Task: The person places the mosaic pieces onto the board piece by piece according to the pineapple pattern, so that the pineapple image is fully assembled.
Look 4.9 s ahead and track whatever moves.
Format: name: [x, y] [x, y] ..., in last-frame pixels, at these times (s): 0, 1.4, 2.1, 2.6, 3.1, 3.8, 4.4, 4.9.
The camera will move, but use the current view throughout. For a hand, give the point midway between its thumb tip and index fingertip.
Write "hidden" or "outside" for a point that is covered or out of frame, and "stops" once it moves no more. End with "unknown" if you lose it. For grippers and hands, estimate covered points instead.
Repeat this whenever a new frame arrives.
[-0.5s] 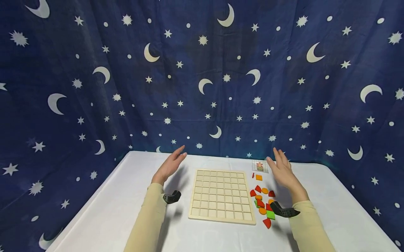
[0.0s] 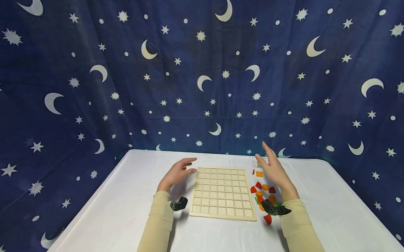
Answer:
red triangle tile: [253, 172] [254, 171] [252, 175] [251, 172] [247, 169] [220, 176] stops
left hand: [198, 166] [199, 184] stops
right hand: [262, 149] [255, 171] [253, 175] [252, 176] [247, 171] [221, 177] stops

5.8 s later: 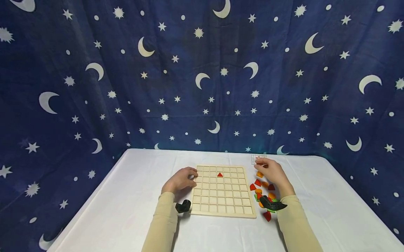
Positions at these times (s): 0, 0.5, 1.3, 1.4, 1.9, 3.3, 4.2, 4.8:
orange square tile: [259, 175] [257, 174] [254, 174] [254, 174] [239, 173] [220, 179] stops
right hand: [258, 165] [261, 174] [255, 175] [255, 176] [239, 176] [224, 177] [259, 183] [257, 182]

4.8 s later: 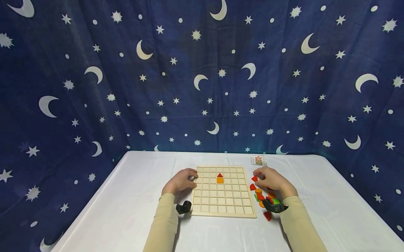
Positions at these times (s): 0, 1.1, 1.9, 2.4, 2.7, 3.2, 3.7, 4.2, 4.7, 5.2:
red quarter-circle tile: [254, 178] [239, 179] [228, 179] stops
right hand: [257, 182] [240, 182] [228, 183] [228, 182] [227, 182] [235, 178] [266, 179] [273, 189] [271, 185] [270, 186]

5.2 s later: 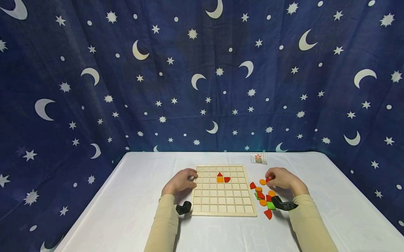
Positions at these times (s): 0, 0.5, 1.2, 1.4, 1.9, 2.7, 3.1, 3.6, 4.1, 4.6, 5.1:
red quarter-circle tile: [268, 180] [241, 177] [212, 179] stops
right hand: [270, 184] [241, 179] [214, 181] [214, 181] [213, 181] [214, 181] [213, 180] [212, 180] [213, 181] [214, 181] [219, 173]

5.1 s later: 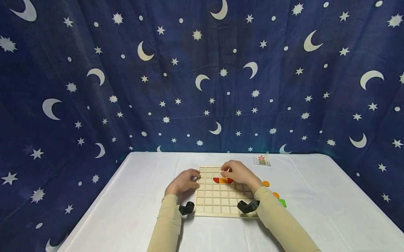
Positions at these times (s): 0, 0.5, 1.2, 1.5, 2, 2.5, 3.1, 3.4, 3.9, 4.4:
orange circle tile: [266, 183] [266, 183] [266, 183] [266, 183] [266, 183] [266, 183] [266, 183] [266, 182] [265, 179] [243, 175]
right hand: [223, 174] [241, 169] [222, 177] [224, 175] [256, 169] [265, 181] [268, 187] [268, 186] [267, 182] [243, 177]

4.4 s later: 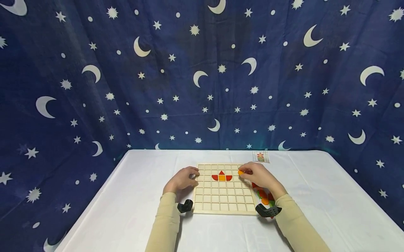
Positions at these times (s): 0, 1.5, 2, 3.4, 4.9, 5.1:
orange circle tile: [241, 172] [223, 184] stops
right hand: [242, 174] [227, 182] [260, 174] [261, 184] [257, 185] [258, 184]

